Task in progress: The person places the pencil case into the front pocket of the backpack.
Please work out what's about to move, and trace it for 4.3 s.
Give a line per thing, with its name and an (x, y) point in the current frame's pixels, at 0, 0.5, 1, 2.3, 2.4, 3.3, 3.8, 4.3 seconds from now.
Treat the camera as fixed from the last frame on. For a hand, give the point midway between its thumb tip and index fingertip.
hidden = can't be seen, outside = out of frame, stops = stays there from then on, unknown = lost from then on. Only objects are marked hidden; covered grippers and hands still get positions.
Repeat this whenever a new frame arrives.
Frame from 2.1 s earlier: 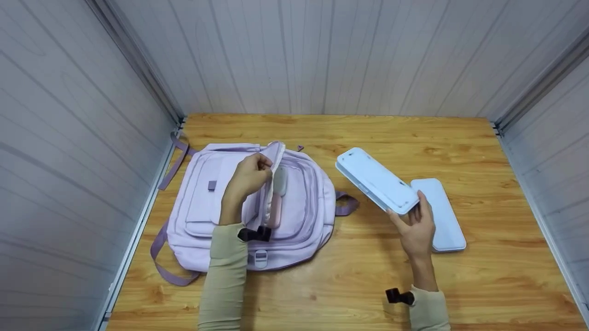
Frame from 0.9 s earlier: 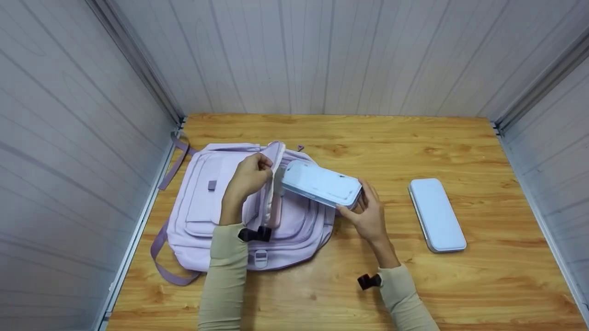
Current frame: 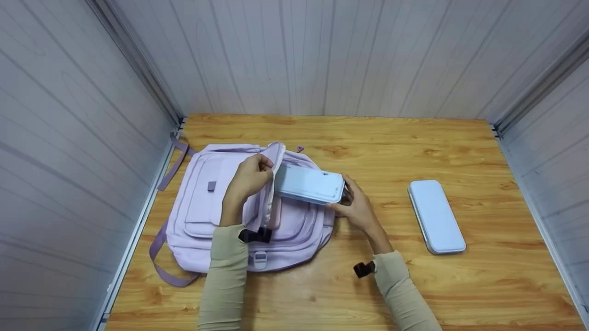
light blue pencil case: (308, 185) (305, 182) (303, 180) (292, 179) (291, 178) (286, 177) (283, 178) hidden
right hand: (333, 187) (326, 183) (323, 180) (307, 178) (306, 176) (298, 174) (295, 174) (293, 176)

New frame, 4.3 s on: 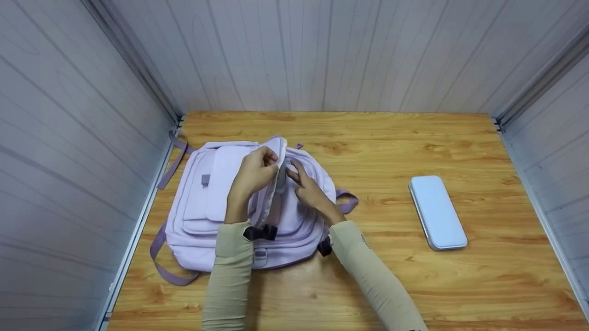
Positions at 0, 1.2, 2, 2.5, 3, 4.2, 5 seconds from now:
right hand: (293, 173) (317, 183) (356, 194) (383, 199) (414, 207) (446, 230) (446, 231)

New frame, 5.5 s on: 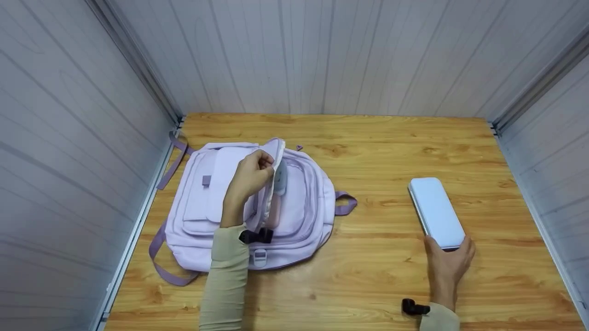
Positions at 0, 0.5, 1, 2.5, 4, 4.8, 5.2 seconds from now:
light blue pencil case: (437, 213) (439, 206) (432, 199) (385, 190) (326, 206) (307, 217) (304, 216)
right hand: (446, 233) (447, 227) (440, 221) (407, 210) (354, 216) (329, 219) (327, 216)

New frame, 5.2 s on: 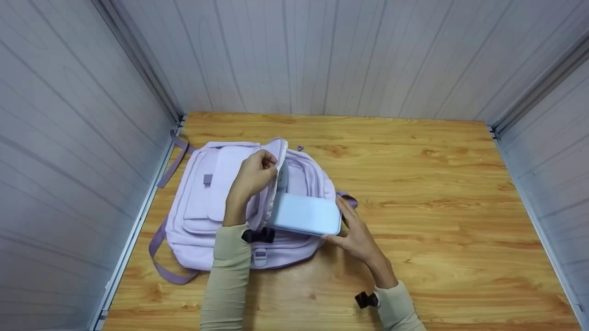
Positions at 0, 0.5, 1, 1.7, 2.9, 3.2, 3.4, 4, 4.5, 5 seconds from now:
light blue pencil case: (306, 215) (305, 214) (303, 214) (300, 210) (292, 211) (290, 209) (290, 208) (285, 207) (281, 208) (276, 210)
right hand: (328, 215) (329, 216) (329, 215) (320, 210) (305, 213) (302, 211) (303, 211) (296, 213) (290, 214) (284, 211)

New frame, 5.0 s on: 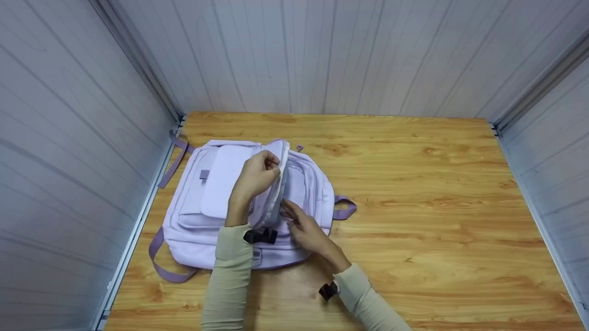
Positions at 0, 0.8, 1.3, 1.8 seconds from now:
left hand: (274, 165) (274, 166) (277, 169) (290, 176)
right hand: (283, 211) (285, 205) (302, 200) (320, 194)

